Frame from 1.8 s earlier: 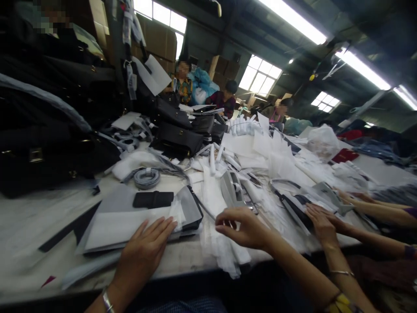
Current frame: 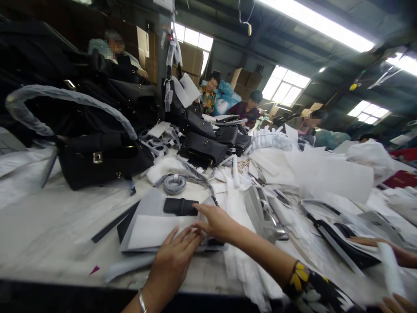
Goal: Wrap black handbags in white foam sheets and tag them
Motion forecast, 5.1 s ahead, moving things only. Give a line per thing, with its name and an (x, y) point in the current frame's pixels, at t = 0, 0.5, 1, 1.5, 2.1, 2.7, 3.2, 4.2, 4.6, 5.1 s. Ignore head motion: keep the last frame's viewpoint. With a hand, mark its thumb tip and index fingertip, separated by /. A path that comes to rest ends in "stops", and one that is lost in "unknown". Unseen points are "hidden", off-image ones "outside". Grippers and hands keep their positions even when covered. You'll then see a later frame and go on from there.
black handbag wrapped in white foam: (168, 224) (169, 219) (179, 219) (179, 215) (193, 206) (189, 199) (193, 200) (183, 226) (185, 238) (191, 247)
white foam strip: hidden hidden hidden hidden hidden (224, 225) (189, 277) hidden hidden (177, 197)
coiled strap in plastic wrap: (174, 183) (174, 183) (174, 183) (174, 183) (174, 183) (174, 183) (174, 183) (174, 183) (177, 190) (174, 204)
left hand: (187, 247)/(203, 235) (138, 245)/(161, 232) (142, 244)/(160, 232) (147, 252)/(159, 233) (158, 237)/(165, 220) (161, 233)/(162, 207) (161, 231)/(162, 208) (158, 260)/(179, 250) (160, 280)/(181, 270) (166, 300)/(187, 287)
right hand: (192, 221)/(191, 205) (191, 238)/(191, 216) (177, 271)/(184, 262) (161, 263)/(164, 241) (201, 243)/(196, 235) (221, 245)/(215, 239) (180, 250)/(189, 224) (196, 202)/(194, 201) (184, 187)/(186, 184) (184, 189)/(188, 190)

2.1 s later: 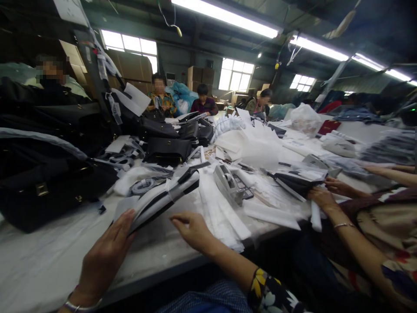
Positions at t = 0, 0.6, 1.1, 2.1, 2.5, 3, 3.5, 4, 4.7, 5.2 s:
black handbag wrapped in white foam: (163, 198) (155, 193) (161, 192) (160, 217) (164, 225) (171, 230) (174, 230) (177, 226) (174, 228) (173, 227)
white foam strip: hidden (192, 202) (175, 256) hidden hidden (150, 197) (133, 189) (153, 259) (153, 262) (151, 255)
coiled strap in plastic wrap: (142, 186) (142, 186) (142, 186) (142, 186) (149, 191) (150, 198) stops
left hand: (132, 233)/(132, 214) (132, 227)/(126, 205) (132, 226)/(126, 206) (137, 250)/(154, 234) (142, 263)/(159, 247) (150, 274)/(166, 257) (151, 272)/(167, 256) (153, 271)/(164, 255) stops
right hand: (173, 223)/(168, 218) (192, 217)/(187, 216) (162, 238)/(166, 215) (165, 194)/(164, 194) (155, 188)/(157, 185) (155, 189)/(158, 188) (129, 195)/(129, 197) (156, 243)/(147, 241) (156, 235)/(150, 238) (154, 255)/(150, 256)

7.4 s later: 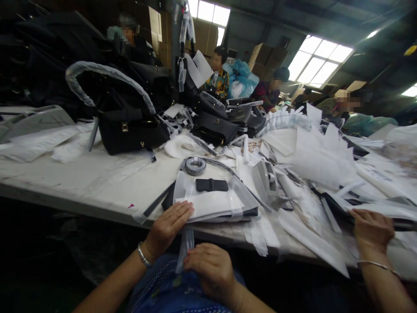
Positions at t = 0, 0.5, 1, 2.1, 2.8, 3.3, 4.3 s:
white foam strip: (188, 230) (190, 210) (191, 197) (192, 195) (191, 196) (185, 200) (189, 199)
left hand: (182, 218)/(195, 210) (182, 222)/(191, 215) (183, 223)/(193, 212) (189, 230)/(194, 211) (188, 228)/(194, 212) (183, 221)/(193, 211) (183, 221)/(193, 211)
right hand: (192, 266)/(181, 269) (192, 201)/(189, 201) (191, 197)/(193, 198) (282, 176)/(282, 180) (277, 210)/(275, 211) (192, 206)/(190, 206) (186, 189)/(192, 182)

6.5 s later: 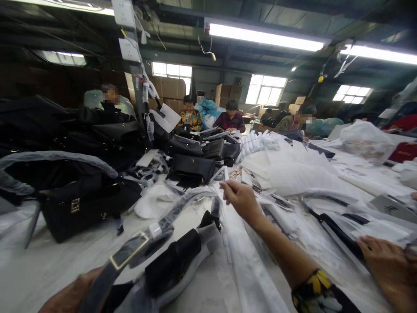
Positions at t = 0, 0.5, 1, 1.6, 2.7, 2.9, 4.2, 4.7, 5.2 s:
black handbag wrapped in white foam: hidden hidden (163, 278) (163, 278) (163, 278) (163, 278) hidden (155, 276) (158, 298)
brown hang tag with string: hidden hidden (194, 195) (189, 222) (154, 240) (170, 201) (146, 239) (138, 252) (142, 268)

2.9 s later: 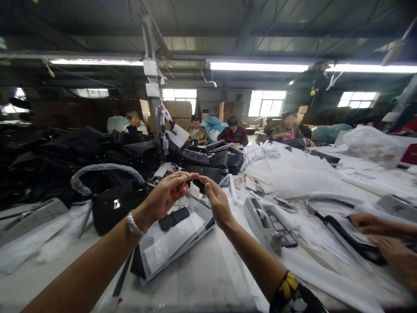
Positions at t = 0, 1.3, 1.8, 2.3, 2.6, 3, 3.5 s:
black handbag wrapped in white foam: (172, 235) hidden (176, 255) (180, 266) (177, 267) (171, 261) (171, 261)
brown hang tag with string: (190, 188) (170, 225) (166, 231) (171, 238) (171, 245) (149, 224) (144, 217)
right hand: (205, 185)/(200, 177) (162, 209)/(164, 213) (161, 218)/(162, 227) (167, 235)/(169, 233) (163, 234)/(162, 234) (153, 228)/(152, 224) (142, 221)/(143, 223)

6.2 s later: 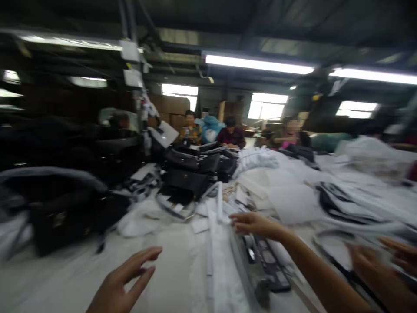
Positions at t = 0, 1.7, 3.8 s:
right hand: (233, 228)/(227, 221) (148, 292)/(169, 234) (141, 181)/(146, 184)

